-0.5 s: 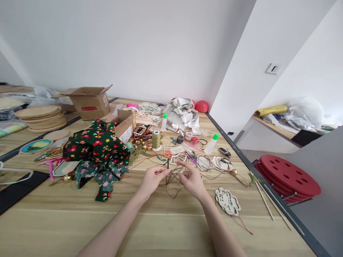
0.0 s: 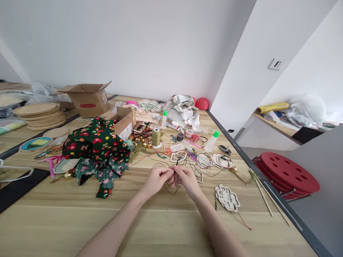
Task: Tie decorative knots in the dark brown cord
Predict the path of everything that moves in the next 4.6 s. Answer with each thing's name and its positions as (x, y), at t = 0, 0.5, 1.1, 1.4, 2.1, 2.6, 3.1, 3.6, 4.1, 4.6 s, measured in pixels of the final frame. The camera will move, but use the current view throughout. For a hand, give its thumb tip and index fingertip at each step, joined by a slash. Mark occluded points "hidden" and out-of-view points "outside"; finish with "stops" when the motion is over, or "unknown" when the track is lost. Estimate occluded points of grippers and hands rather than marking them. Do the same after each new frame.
dark brown cord: (175, 168) (174, 168) (168, 166) (167, 166) (168, 168) (168, 170) (171, 172) (172, 168) (171, 171) (171, 168)
left hand: (175, 171)/(174, 182) (173, 171)/(174, 178) (172, 167)/(172, 171) (170, 164)/(172, 169) (169, 163)/(171, 164) (169, 164)/(170, 168) (166, 163)/(167, 169) (161, 161)/(157, 172) (169, 166)/(167, 169) (174, 170)/(171, 180)
right hand: (174, 166)/(169, 170) (174, 166)/(168, 169) (170, 173)/(167, 173) (170, 170)/(168, 171) (173, 170)/(173, 174) (173, 169)/(175, 177) (192, 160)/(194, 166) (187, 163)/(191, 170) stops

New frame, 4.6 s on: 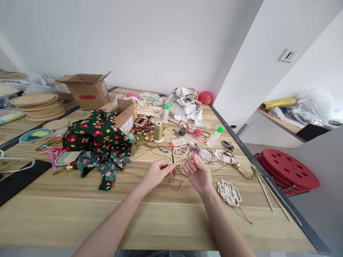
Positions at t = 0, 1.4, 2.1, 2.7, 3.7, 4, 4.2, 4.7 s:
dark brown cord: (174, 163) (177, 163) (170, 158) (157, 150) (170, 157) (171, 157) (171, 157) (174, 160)
left hand: (176, 165)/(174, 175) (177, 166)/(176, 174) (171, 160)/(172, 164) (160, 152)/(160, 156) (170, 160)/(170, 162) (171, 160)/(171, 162) (171, 160)/(171, 163) (173, 164)/(175, 162)
right hand: (193, 158)/(195, 165) (179, 161)/(176, 164) (169, 169)/(167, 169) (163, 209)/(162, 211) (174, 165)/(171, 164) (169, 178)/(168, 182) (170, 172)/(169, 173) (175, 167)/(172, 166)

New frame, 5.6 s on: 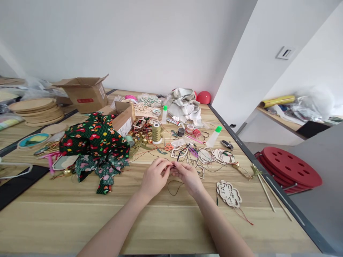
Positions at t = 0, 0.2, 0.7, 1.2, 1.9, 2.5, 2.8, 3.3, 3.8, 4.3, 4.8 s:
dark brown cord: (176, 163) (176, 162) (177, 161) (180, 161) (180, 161) (181, 160) (182, 160) (196, 154) (204, 152) (187, 155) (180, 161)
left hand: (169, 168)/(173, 167) (170, 168)/(173, 167) (171, 173)/(172, 175) (176, 174)/(176, 168) (171, 165)/(172, 166) (168, 160)/(167, 163) (166, 159)/(164, 160) (117, 149)/(112, 138) (106, 151)/(102, 141) (171, 167)/(172, 157) (175, 170)/(177, 168)
right hand: (175, 163)/(171, 164) (175, 164)/(171, 165) (176, 163)/(174, 169) (179, 160)/(177, 163) (179, 160)/(177, 166) (180, 159)/(177, 163) (182, 158)/(179, 162) (194, 153)/(191, 157) (203, 152)/(199, 154) (187, 156)/(182, 155) (180, 159)/(175, 162)

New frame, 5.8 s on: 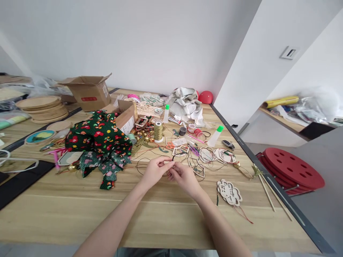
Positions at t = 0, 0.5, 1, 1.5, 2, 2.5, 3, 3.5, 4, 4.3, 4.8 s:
dark brown cord: (173, 161) (166, 156) (166, 157) (174, 161) (180, 158) (172, 161) (171, 160) (171, 161) (171, 162) (177, 166) (173, 164)
left hand: (173, 163)/(174, 161) (169, 157)/(168, 160) (168, 156)/(167, 157) (169, 157)/(171, 159) (165, 160)/(169, 158) (173, 162)/(176, 165) (173, 161)/(175, 163) (172, 159)/(174, 159) (172, 159)/(173, 161) (170, 158)/(164, 169) (159, 151)/(153, 164)
right hand: (170, 169)/(167, 168) (170, 171)/(174, 154) (178, 166)/(180, 162) (173, 164)/(173, 166) (180, 159)/(178, 160) (173, 165)/(171, 169) (171, 169)/(167, 168) (173, 167)/(168, 165) (172, 166)/(169, 166) (185, 158)/(186, 168) (192, 157)/(194, 164)

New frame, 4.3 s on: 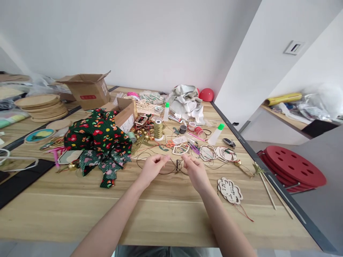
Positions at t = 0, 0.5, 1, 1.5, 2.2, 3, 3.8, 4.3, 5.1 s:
dark brown cord: (177, 164) (172, 163) (175, 167) (173, 162) (168, 158) (173, 161) (180, 161) stops
left hand: (170, 156)/(163, 168) (159, 149)/(153, 163) (159, 153)/(156, 160) (174, 161)/(175, 166) (172, 158)/(173, 163) (172, 159)/(173, 159) (178, 166)/(178, 174) (183, 176)/(183, 183) (179, 170)/(180, 173)
right hand: (185, 157)/(186, 166) (192, 155)/(194, 162) (192, 153)/(195, 161) (192, 152)/(193, 159) (186, 155)/(185, 160) (172, 166)/(172, 171) (181, 157)/(181, 163) (182, 157)/(180, 162) (182, 157)/(184, 162)

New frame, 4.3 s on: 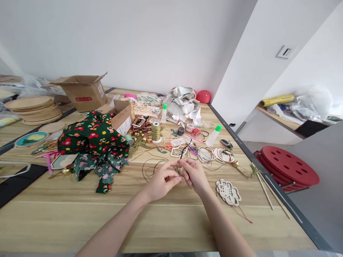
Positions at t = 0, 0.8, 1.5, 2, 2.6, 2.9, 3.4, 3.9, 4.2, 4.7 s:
dark brown cord: (179, 163) (180, 161) (173, 163) (170, 166) (173, 165) (170, 167) (165, 165) (170, 165) (163, 163) (165, 163)
left hand: (182, 179)/(182, 186) (178, 173)/(179, 176) (172, 167)/(174, 172) (170, 164)/(173, 166) (171, 168)/(173, 175) (172, 163)/(168, 175) (157, 154)/(159, 156) (154, 152)/(157, 153) (158, 154)/(161, 156) (163, 157)/(166, 160)
right hand: (180, 159)/(179, 165) (181, 160)/(182, 165) (174, 163)/(174, 165) (174, 166)/(172, 164) (175, 166)/(172, 166) (173, 171)/(172, 173) (191, 162)/(189, 165) (225, 156)/(229, 152) (173, 166)/(174, 158) (168, 169)/(168, 168)

